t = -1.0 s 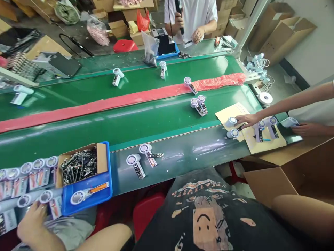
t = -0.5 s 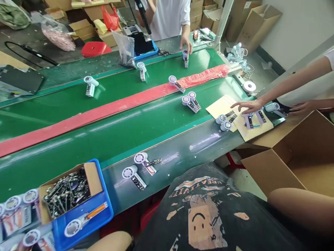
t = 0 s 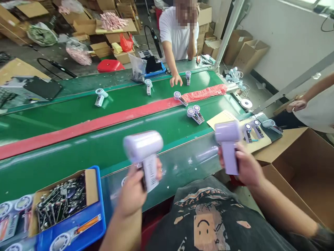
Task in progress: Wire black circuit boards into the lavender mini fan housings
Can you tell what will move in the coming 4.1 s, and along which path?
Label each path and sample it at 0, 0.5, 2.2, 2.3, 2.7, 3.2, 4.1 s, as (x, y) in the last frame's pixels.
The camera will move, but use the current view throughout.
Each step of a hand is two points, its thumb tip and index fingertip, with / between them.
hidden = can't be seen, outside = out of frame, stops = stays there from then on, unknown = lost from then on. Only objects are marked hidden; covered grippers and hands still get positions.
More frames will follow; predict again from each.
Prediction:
lavender mini fan with black circuit board: (145, 155) (181, 141) (179, 128) (175, 127) (176, 125) (184, 124) (189, 141)
lavender mini fan with black circuit board: hidden (195, 137) (182, 96) (182, 96) stops
pair of lavender mini fans: (195, 114) (195, 114) (195, 114) (195, 114) (195, 114) (201, 108) (196, 153)
left hand: (147, 167)/(155, 159) (189, 149)/(184, 143) (186, 131)/(180, 131) (183, 129)/(177, 130) (183, 126)/(177, 128) (193, 129)/(186, 128) (195, 152)/(187, 143)

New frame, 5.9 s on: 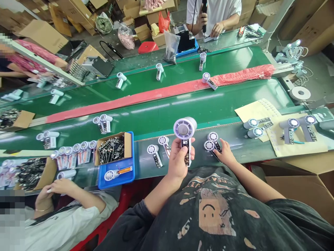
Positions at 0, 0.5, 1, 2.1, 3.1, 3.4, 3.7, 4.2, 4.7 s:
lavender mini fan with black circuit board: (185, 135) (170, 134) (148, 133) (179, 133) (187, 132) (201, 131) (226, 123) (240, 113) (237, 120)
right hand: (214, 150)/(219, 139) (215, 150)/(216, 143) (215, 150)/(216, 143) (215, 150)/(216, 143) (204, 153)/(205, 146) (214, 150)/(215, 148) (221, 148)/(220, 146) (245, 134)/(235, 126) (244, 137)/(235, 128)

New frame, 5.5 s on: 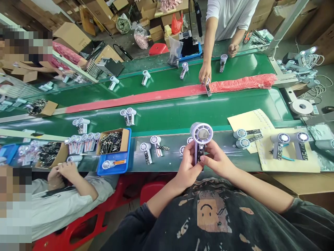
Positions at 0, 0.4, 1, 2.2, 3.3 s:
left hand: (206, 159)/(196, 142) (201, 162)/(192, 145) (200, 163)/(191, 145) (204, 159)/(194, 142) (197, 156)/(192, 139)
right hand: (199, 157)/(200, 146) (195, 161)/(195, 147) (193, 163)/(193, 147) (198, 160)/(197, 144) (191, 155)/(194, 140)

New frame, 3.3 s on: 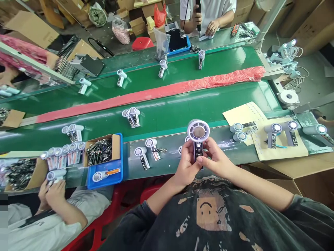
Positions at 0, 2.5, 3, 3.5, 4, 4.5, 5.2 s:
lavender mini fan with black circuit board: (198, 137) hidden hidden (227, 103) (199, 84) (193, 76) (194, 81)
lavender mini fan with black circuit board: (127, 117) (127, 117) (127, 117) (127, 117) (127, 117) (127, 117) (160, 104)
lavender mini fan with black circuit board: (135, 115) (135, 115) (135, 115) (135, 115) (135, 115) (135, 115) (169, 102)
left hand: (204, 158)/(194, 140) (181, 163)/(188, 155) (177, 158)/(184, 154) (181, 152)/(188, 148) (181, 146)/(183, 142) (166, 128)/(165, 122) (172, 119)/(168, 114)

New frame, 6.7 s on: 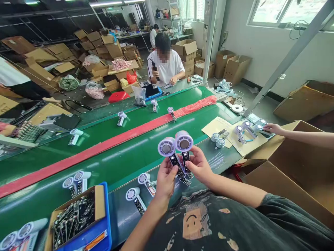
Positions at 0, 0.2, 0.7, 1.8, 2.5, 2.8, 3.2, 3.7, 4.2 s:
lavender mini fan with black circuit board: (169, 152) (169, 153) (175, 152) (158, 162) (158, 163) (156, 164) (160, 164) (167, 158) (170, 159)
lavender mini fan with black circuit board: (184, 146) (184, 147) (191, 148) (172, 155) (172, 155) (171, 155) (174, 155) (180, 149) (181, 144)
left hand: (177, 165)/(171, 155) (179, 164)/(173, 156) (184, 164)/(180, 156) (157, 182)/(154, 171) (155, 185)/(153, 172) (154, 185)/(151, 173) (160, 179)/(158, 171) (168, 167)/(164, 160) (175, 160)/(171, 156)
right hand: (186, 163)/(187, 149) (187, 162)/(188, 150) (193, 162)/(196, 150) (164, 177)/(168, 162) (164, 179)/(168, 163) (163, 179)/(167, 164) (167, 174)/(171, 162) (175, 161)/(178, 152) (176, 148)/(179, 143)

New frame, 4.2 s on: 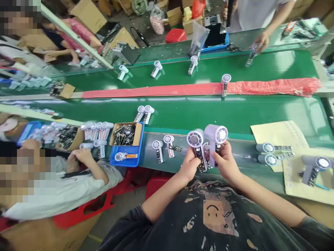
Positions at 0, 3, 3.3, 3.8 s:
lavender mini fan with black circuit board: (197, 144) (201, 123) (241, 102) (248, 88)
lavender mini fan with black circuit board: (217, 139) hidden (272, 94) (259, 85)
left hand: (202, 158)/(199, 149) (198, 134)/(204, 133) (246, 111)/(238, 105) (246, 92)/(240, 92)

